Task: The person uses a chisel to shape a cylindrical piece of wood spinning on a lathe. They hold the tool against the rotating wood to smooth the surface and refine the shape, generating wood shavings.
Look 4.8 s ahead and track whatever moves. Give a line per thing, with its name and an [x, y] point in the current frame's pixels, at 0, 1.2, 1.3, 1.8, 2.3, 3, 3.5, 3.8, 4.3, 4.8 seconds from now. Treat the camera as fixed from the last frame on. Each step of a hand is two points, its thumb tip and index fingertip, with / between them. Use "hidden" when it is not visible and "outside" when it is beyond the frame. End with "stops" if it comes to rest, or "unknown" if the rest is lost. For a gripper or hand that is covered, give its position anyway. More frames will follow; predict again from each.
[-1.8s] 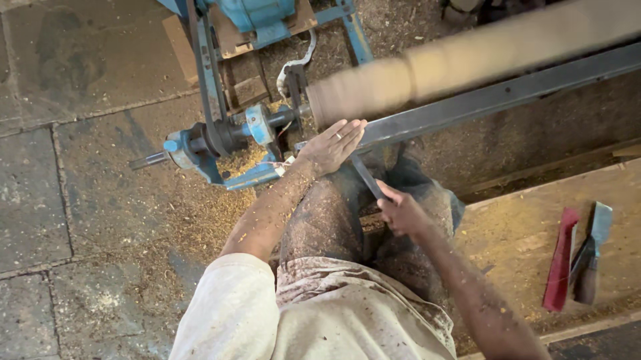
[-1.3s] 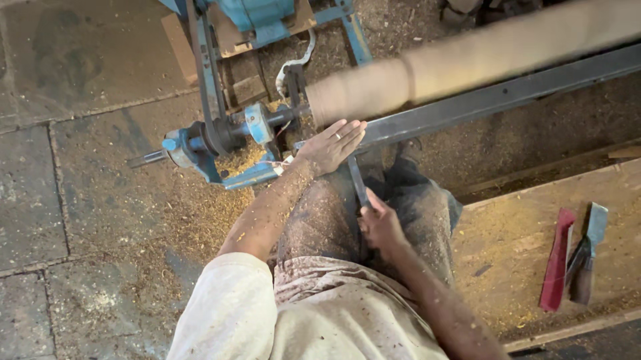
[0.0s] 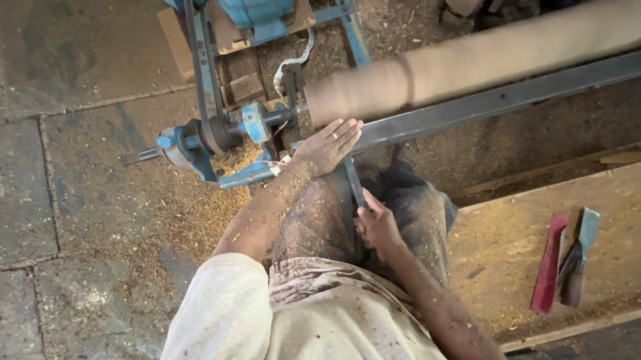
long flat steel chisel: [356, 185] [366, 182] [368, 181] [356, 184] [361, 182] [358, 180] [365, 180] [366, 179] [376, 174] [360, 179]
left hand: [343, 151]/[358, 130] [344, 153]/[355, 134] [346, 151]/[356, 133] [344, 153]/[357, 133] [346, 150]/[356, 130] [345, 149]/[356, 128] [356, 148]/[367, 127] stops
right hand: [359, 210]/[356, 189] [372, 208]/[371, 186] [377, 206]/[373, 183] [357, 211]/[361, 191] [364, 207]/[362, 186] [359, 205]/[360, 185] [364, 205]/[367, 185] [370, 207]/[369, 185] [387, 194]/[381, 175] [357, 207]/[364, 186]

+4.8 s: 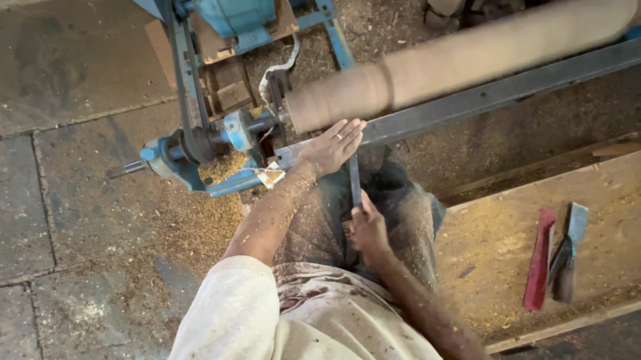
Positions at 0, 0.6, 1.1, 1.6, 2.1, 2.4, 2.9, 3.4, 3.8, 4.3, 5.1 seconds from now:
long flat steel chisel: [356, 184] [366, 179] [363, 179] [351, 185] [361, 182] [361, 181] [344, 188] [360, 183] [350, 185] [356, 187] [369, 184]
left hand: [346, 153]/[359, 131] [347, 153]/[354, 131] [346, 153]/[355, 130] [340, 156]/[352, 136] [338, 156]/[344, 135] [339, 157]/[344, 135] [336, 156]/[344, 136] [332, 157]/[338, 137] [333, 158]/[340, 136] [347, 156]/[359, 137] [354, 156]/[362, 136]
right hand: [354, 212]/[360, 190] [376, 204]/[371, 183] [374, 205]/[370, 184] [351, 211]/[353, 190] [370, 207]/[369, 185] [371, 207]/[367, 186] [342, 213]/[346, 191] [371, 202]/[364, 183] [356, 211]/[354, 190] [356, 213]/[362, 190] [376, 213]/[375, 190]

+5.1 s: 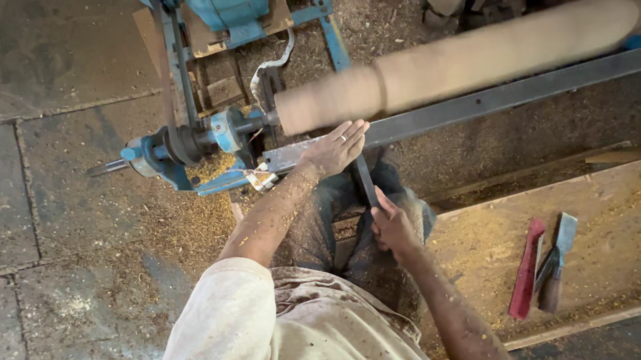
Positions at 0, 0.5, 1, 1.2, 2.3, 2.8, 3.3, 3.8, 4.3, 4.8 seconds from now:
long flat steel chisel: [367, 182] [377, 180] [366, 182] [359, 183] [375, 177] [357, 183] [369, 184] [381, 179] [372, 179] [364, 181]
right hand: [373, 212]/[372, 188] [389, 202]/[387, 181] [372, 207]/[372, 185] [358, 211]/[362, 189] [387, 201]/[382, 179] [357, 210]/[359, 189] [373, 211]/[373, 190] [392, 200]/[385, 180] [380, 206]/[378, 188] [359, 208]/[365, 186]

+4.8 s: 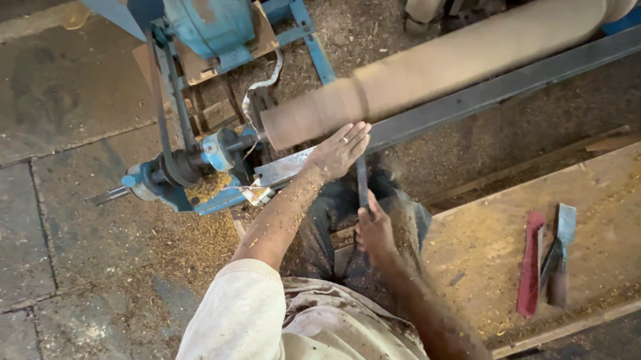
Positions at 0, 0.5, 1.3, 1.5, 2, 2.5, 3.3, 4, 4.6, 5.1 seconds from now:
long flat steel chisel: [363, 184] [376, 182] [367, 185] [365, 186] [374, 185] [387, 183] [375, 184] [379, 185] [373, 184] [385, 182]
right hand: [359, 211]/[364, 190] [385, 206]/[382, 185] [369, 211]/[368, 191] [365, 211]/[365, 192] [378, 208]/[376, 187] [395, 202]/[389, 181] [376, 205]/[373, 185] [384, 203]/[381, 186] [374, 204]/[372, 186] [392, 202]/[390, 185]

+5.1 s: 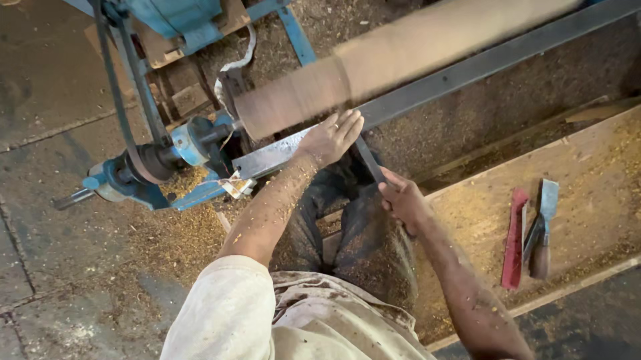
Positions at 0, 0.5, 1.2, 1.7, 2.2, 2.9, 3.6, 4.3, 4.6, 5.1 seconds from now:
long flat steel chisel: [374, 167] [357, 169] [361, 170] [347, 173] [345, 173] [349, 172] [343, 175] [343, 181] [320, 192] [350, 178]
left hand: [349, 138]/[358, 118] [347, 139]/[357, 121] [333, 144]/[341, 126] [333, 142]/[344, 122] [325, 148]/[333, 129] [324, 147]/[332, 128] [317, 152]/[326, 131] [322, 157]/[331, 140] [265, 207]/[259, 192] [320, 210]/[322, 200]
right hand: [381, 188]/[380, 170] [357, 190]/[356, 170] [371, 191]/[366, 173] [348, 196]/[347, 178] [353, 199]/[352, 175] [360, 196]/[359, 177] [353, 200]/[351, 178] [352, 200]/[347, 189] [318, 205]/[321, 189] [352, 245]/[368, 237]

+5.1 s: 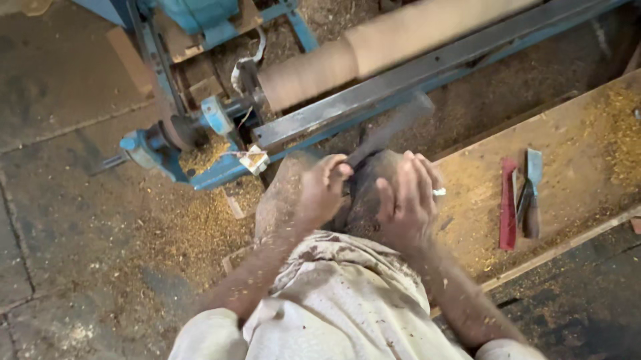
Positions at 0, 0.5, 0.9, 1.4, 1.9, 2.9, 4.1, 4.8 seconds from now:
long flat steel chisel: [376, 141] [380, 159] [377, 149] [382, 149] [384, 148] [370, 147] [379, 146] [366, 148]
left hand: [348, 169]/[349, 162] [361, 137]/[373, 120] [359, 126]/[374, 108] [360, 127]/[371, 108] [360, 125]/[369, 106] [357, 126]/[369, 106] [348, 124]/[355, 107] [347, 128]/[356, 110]
right hand: [387, 180]/[405, 163] [386, 184]/[379, 188] [383, 171]/[382, 155] [388, 174]/[386, 157] [398, 174]/[395, 161] [373, 166]/[371, 153] [391, 164]/[382, 148] [374, 170]/[370, 157]

